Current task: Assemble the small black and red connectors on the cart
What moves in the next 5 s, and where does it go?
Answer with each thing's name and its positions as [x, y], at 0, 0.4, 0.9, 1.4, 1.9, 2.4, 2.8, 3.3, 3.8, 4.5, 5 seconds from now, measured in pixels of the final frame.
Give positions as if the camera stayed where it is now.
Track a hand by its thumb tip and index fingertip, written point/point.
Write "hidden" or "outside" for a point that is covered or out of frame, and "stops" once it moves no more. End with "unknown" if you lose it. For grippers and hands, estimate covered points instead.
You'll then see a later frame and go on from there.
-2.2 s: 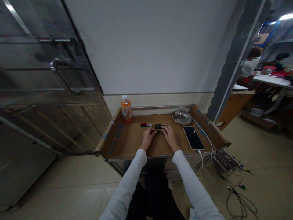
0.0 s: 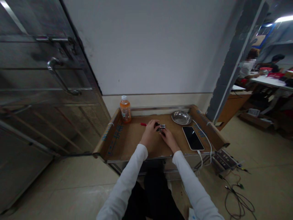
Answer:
red marker pen: [145, 125] [145, 125] [145, 125] [145, 125] [146, 125] [156, 131] [159, 125] [160, 136] [161, 133] stops
left hand: [159, 126]/[159, 122] [155, 131]/[155, 131] [156, 132]/[158, 131] [158, 133]/[159, 133] [143, 127]/[145, 123] [154, 131]/[155, 129] [160, 127]/[159, 122] [156, 135]/[156, 135] [157, 135]/[159, 134] [150, 132]/[150, 128] [150, 132]/[150, 126]
right hand: [160, 133]/[159, 132] [163, 131]/[161, 129] [161, 135]/[159, 132] [164, 133]/[162, 133] [167, 132]/[164, 131] [161, 134]/[161, 126] [163, 134]/[161, 131] [164, 132]/[162, 127] [161, 136]/[160, 135] [171, 132]/[170, 127] [170, 132]/[169, 126]

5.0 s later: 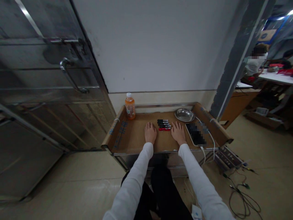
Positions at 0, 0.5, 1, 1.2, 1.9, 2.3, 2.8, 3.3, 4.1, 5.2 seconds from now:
left hand: [154, 129]/[153, 123] [154, 128]/[153, 123] [153, 129]/[153, 124] [153, 129]/[154, 125] [161, 133]/[163, 132] [164, 127]/[166, 124] [163, 124]/[164, 123] [163, 124]/[164, 123] [167, 131]/[167, 129] [163, 126]/[163, 124]
right hand: [173, 128]/[172, 123] [173, 128]/[172, 123] [173, 128]/[172, 125] [173, 129]/[172, 125] [170, 131]/[168, 131] [168, 131]/[167, 131] [169, 124]/[166, 123] [167, 124]/[164, 123] [171, 122]/[170, 122] [166, 128]/[162, 120]

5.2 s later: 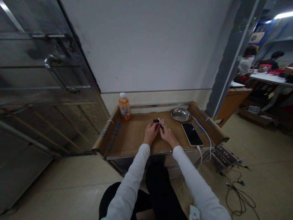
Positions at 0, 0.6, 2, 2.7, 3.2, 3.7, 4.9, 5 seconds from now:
black marker pen: [161, 128] [161, 128] [161, 127] [160, 127] [161, 126] [162, 127] [147, 126] [148, 127]
left hand: [159, 126]/[159, 125] [150, 125]/[151, 124] [160, 129]/[162, 128] [159, 129]/[161, 128] [158, 129]/[161, 125] [160, 129]/[161, 127] [145, 129]/[147, 127] [144, 129]/[146, 127]
right hand: [162, 129]/[158, 120] [164, 129]/[162, 128] [164, 128]/[162, 128] [165, 129]/[160, 129] [162, 130]/[159, 129] [168, 126]/[164, 126] [165, 128]/[162, 124] [165, 128]/[161, 124]

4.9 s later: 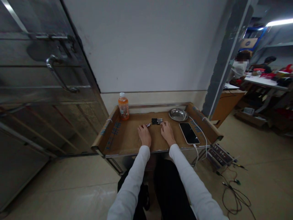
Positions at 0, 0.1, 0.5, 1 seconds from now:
left hand: [144, 129]/[146, 127] [144, 129]/[145, 127] [151, 127]/[152, 126] [155, 126]/[156, 125]

